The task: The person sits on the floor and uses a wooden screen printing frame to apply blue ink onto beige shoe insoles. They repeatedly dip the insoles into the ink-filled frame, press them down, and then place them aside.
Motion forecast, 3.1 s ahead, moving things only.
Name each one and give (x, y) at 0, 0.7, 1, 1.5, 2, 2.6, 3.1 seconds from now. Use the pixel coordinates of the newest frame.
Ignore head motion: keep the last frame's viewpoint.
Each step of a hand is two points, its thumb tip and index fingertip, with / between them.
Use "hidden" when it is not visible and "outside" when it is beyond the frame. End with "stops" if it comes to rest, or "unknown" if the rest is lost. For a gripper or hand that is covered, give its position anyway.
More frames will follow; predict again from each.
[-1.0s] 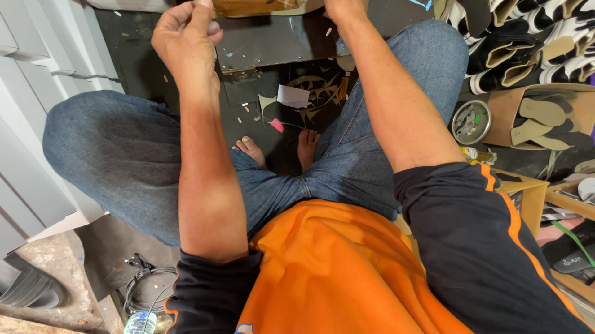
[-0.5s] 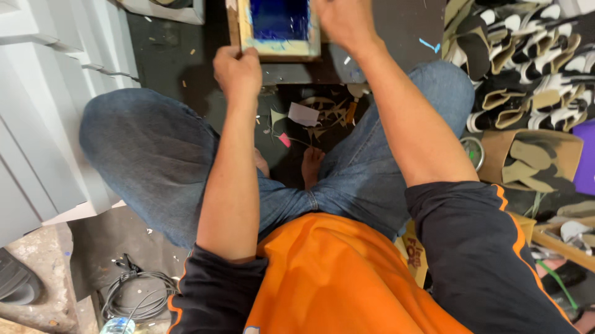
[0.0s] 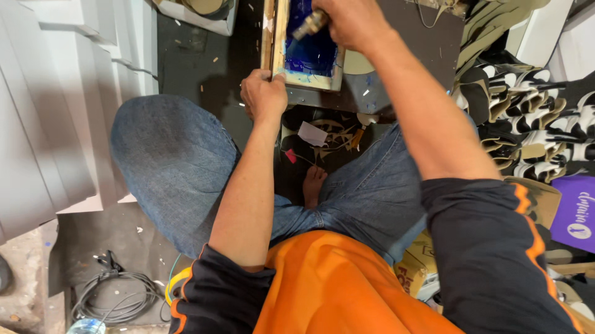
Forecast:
wooden screen printing frame: (307, 37) (298, 42) (294, 46) (302, 41) (311, 31) (321, 21) (317, 15)
wooden squeegee: (311, 23) (316, 40) (304, 46) (303, 19) (314, 12) (328, 11) (328, 11)
beige shoe insole: (356, 63) (356, 63) (356, 63) (356, 63) (356, 63) (377, 48) (451, 29)
left hand: (280, 74)/(271, 73) (281, 72)/(272, 73) (281, 70)/(275, 72) (280, 72)/(278, 77) (282, 60)/(269, 59) (280, 52)/(270, 53) (281, 65)/(266, 64)
right hand: (333, 20)/(319, 14) (319, 42)/(317, 49) (312, 40)/(312, 46) (321, 7)/(312, 7) (335, 3)/outside (405, 54)/(401, 47) (469, 62)/(471, 57)

